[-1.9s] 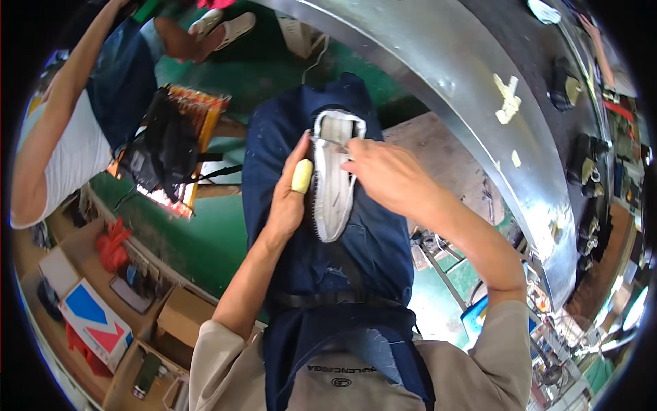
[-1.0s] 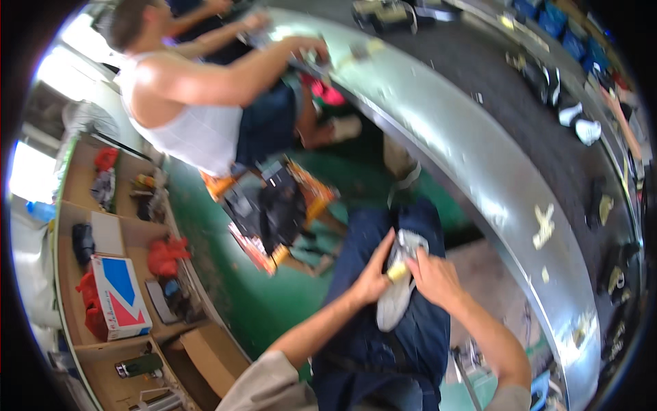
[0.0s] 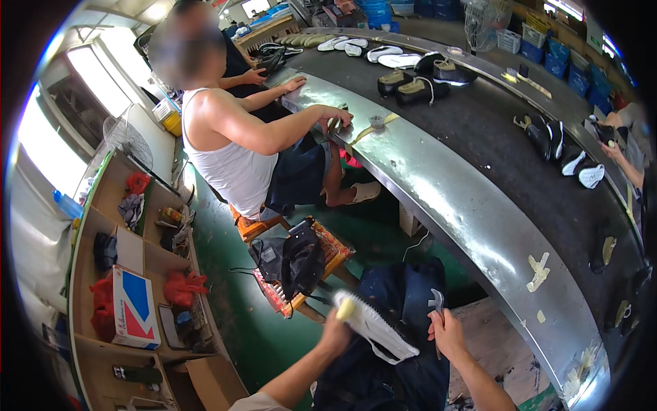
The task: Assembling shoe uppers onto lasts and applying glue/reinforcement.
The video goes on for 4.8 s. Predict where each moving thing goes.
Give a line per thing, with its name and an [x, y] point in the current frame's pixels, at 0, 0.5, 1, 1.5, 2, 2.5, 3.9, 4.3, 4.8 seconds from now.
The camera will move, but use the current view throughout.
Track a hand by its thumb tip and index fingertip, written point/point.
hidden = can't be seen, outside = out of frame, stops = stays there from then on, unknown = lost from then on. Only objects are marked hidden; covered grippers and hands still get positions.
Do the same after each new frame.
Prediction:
metal lasting pliers: [437, 306] [448, 331] [416, 341] [409, 329] [420, 330] [412, 357] [426, 319] [454, 324] [447, 329]
black shoe upper on last: [378, 327] [404, 351] [409, 331] [407, 325] [405, 324] [406, 327] [405, 322] [394, 320] [385, 331]
left hand: [347, 304]/[355, 298] [403, 326]/[408, 314] [400, 306]/[406, 299] [399, 309]/[401, 294] [401, 315]/[400, 294] [405, 330]/[399, 300] [412, 300]/[410, 290] [380, 271]/[402, 271] [389, 311]/[393, 292]
right hand: [433, 313]/[430, 320] [437, 339]/[435, 338] [421, 336]/[414, 339] [416, 329]/[427, 328] [422, 328]/[424, 334] [422, 348]/[429, 359] [429, 318]/[431, 323] [447, 321]/[438, 323] [434, 327]/[426, 329]

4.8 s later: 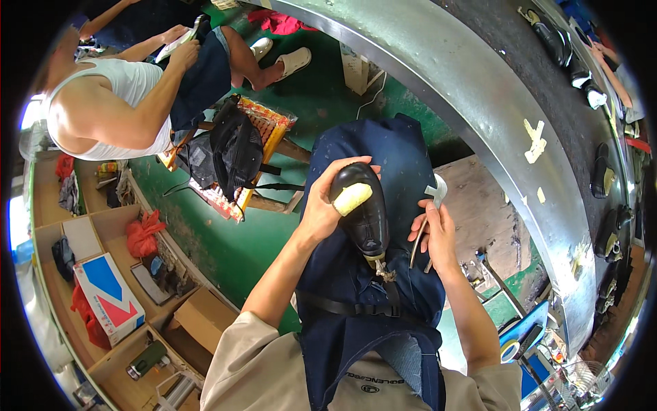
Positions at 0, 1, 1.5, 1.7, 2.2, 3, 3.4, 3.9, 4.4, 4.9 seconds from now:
metal lasting pliers: [436, 197] [525, 153] [539, 166] stops
black shoe upper on last: [361, 211] [382, 196] [382, 175] [386, 179] [387, 169] [597, 139] stops
black shoe upper on last: [550, 39] [550, 39] [550, 39] [550, 39] [550, 39] [550, 39] [571, 26] [565, 21] [453, 12] [487, 8]
black shoe upper on last: [579, 76] [579, 76] [579, 76] [579, 76] [579, 76] [579, 76] [579, 76] [579, 76] [563, 46] hidden
left hand: [367, 191]/[365, 159] [358, 190]/[383, 191] [356, 174]/[365, 162] [363, 186]/[369, 167] [365, 180]/[363, 158] [393, 118]/[391, 107] [436, 8]/outside [441, 4]/outside outside outside
right hand: [431, 202]/[418, 204] [510, 176]/[514, 171] [418, 246]/[434, 199] [369, 264]/[398, 204] [384, 237]/[402, 193] [578, 121]/[576, 117] [566, 54]/[577, 67] [585, 54]/[576, 60] [561, 40]/[572, 44] unknown

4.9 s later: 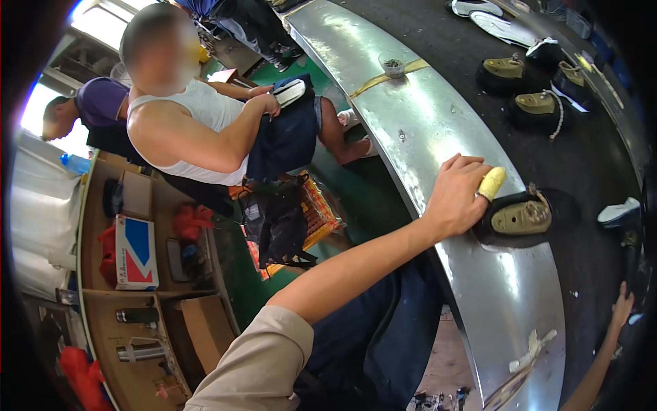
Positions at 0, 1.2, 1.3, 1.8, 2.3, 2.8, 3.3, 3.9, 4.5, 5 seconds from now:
metal lasting pliers: [510, 385] [510, 385] [510, 385] [510, 385] [446, 344] [430, 362] [407, 358] [406, 372] [400, 351] [312, 380]
black shoe upper on last: [526, 218] [488, 248] stops
black shoe upper on last: hidden [382, 367] [389, 358] [380, 345] [387, 352] [385, 355] [382, 356] [390, 359] [374, 355] [382, 350]
left hand: [475, 192]/[491, 176] [345, 333]/[381, 333] [372, 335]/[394, 311] [365, 319]/[384, 302] [386, 347]/[398, 322] [382, 351]/[400, 332] [384, 355]/[406, 337] [392, 352]/[416, 347] [376, 337]/[394, 325] [385, 319]/[404, 314]

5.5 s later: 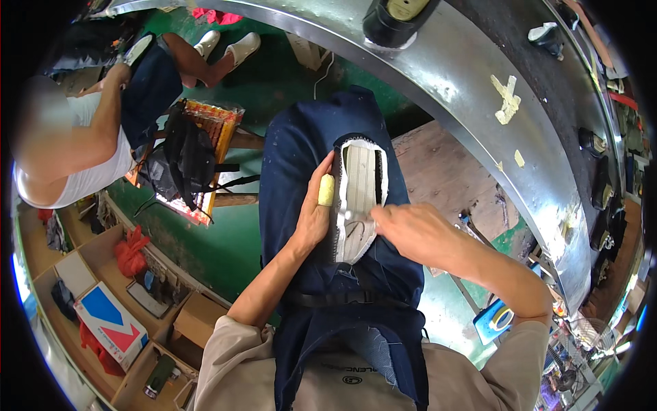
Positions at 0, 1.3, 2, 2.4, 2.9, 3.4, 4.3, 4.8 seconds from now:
metal lasting pliers: [361, 216] [370, 166] [378, 232] [377, 237] [357, 215] [430, 162] [366, 213] [364, 208]
black shoe upper on last: [358, 200] [358, 194] [368, 191] [355, 196] [357, 193] [311, 244] [350, 200] [355, 199]
left hand: [328, 180]/[330, 154] [353, 196]/[334, 144] [361, 190]/[339, 137] [342, 227]/[330, 201] [346, 236]/[327, 201] [277, 263]/[274, 192] [314, 178]/[330, 158] [325, 189]/[333, 162]
right hand: [379, 230]/[384, 223] [367, 184]/[377, 179] [377, 232]/[388, 245] [380, 241]/[389, 258] [361, 233]/[373, 226] [426, 184]/[415, 190] [363, 227]/[363, 230] [379, 224]/[388, 217]

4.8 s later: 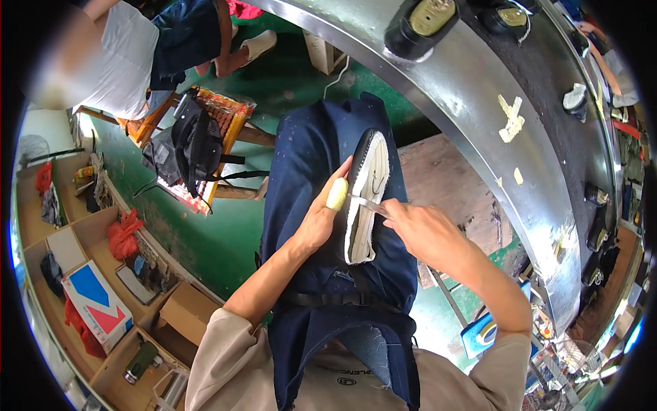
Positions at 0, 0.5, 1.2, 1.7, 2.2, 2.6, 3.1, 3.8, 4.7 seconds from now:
metal lasting pliers: [374, 207] [359, 208] [362, 246] [374, 206] [373, 194] [374, 196] [396, 195] [370, 174] [508, 141]
black shoe upper on last: [364, 197] [346, 192] [354, 196] [351, 197] [348, 197] [352, 198] [346, 195] [348, 190] [339, 193]
left hand: [338, 183]/[347, 160] [339, 189]/[336, 166] [347, 204]/[333, 163] [348, 193]/[337, 154] [343, 170]/[348, 154] [358, 177]/[356, 151] [349, 184]/[348, 153] [367, 197]/[343, 150] [304, 174]/[343, 194]
right hand: [386, 223]/[395, 217] [354, 212]/[363, 211] [368, 246]/[377, 254] [375, 208]/[372, 214] [378, 191]/[375, 203] [376, 194]/[373, 209] [402, 190]/[388, 206] [378, 179]/[389, 181] [382, 241]/[400, 199]

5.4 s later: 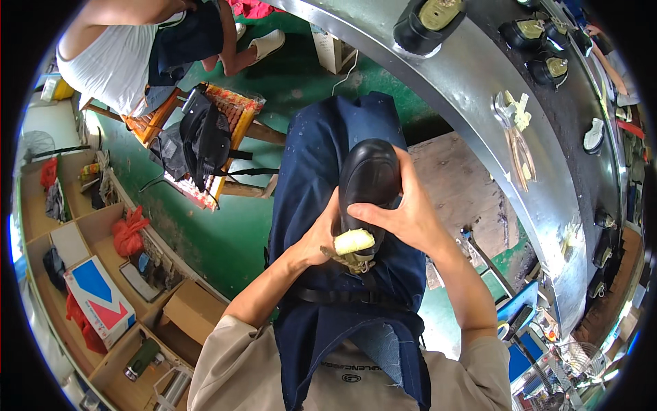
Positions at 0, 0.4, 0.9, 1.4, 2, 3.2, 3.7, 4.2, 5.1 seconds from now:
metal lasting pliers: [514, 139] [514, 139] [514, 139] [514, 139] [514, 139] [514, 139] [514, 139] [464, 142] [392, 185]
black shoe upper on last: [366, 203] [346, 182] [537, 129] [585, 127] stops
black shoe upper on last: hidden hidden outside outside outside [347, 209] [351, 170] [376, 178] [397, 175]
left hand: [366, 246]/[360, 179] [362, 198]/[360, 170] [412, 170]/[403, 135] [342, 128]/[342, 119] [352, 99]/[355, 90] [332, 183]/[340, 172] [311, 150]/[354, 156] [361, 153]/[358, 120] [370, 158]/[379, 129]
right hand: [355, 208]/[376, 148] [394, 234]/[410, 166] [582, 127]/[571, 123] [517, 19]/[512, 14] outside [374, 247]/[387, 237] [512, 135]/[517, 123] [467, 153]/[450, 154] [402, 209]/[408, 205]

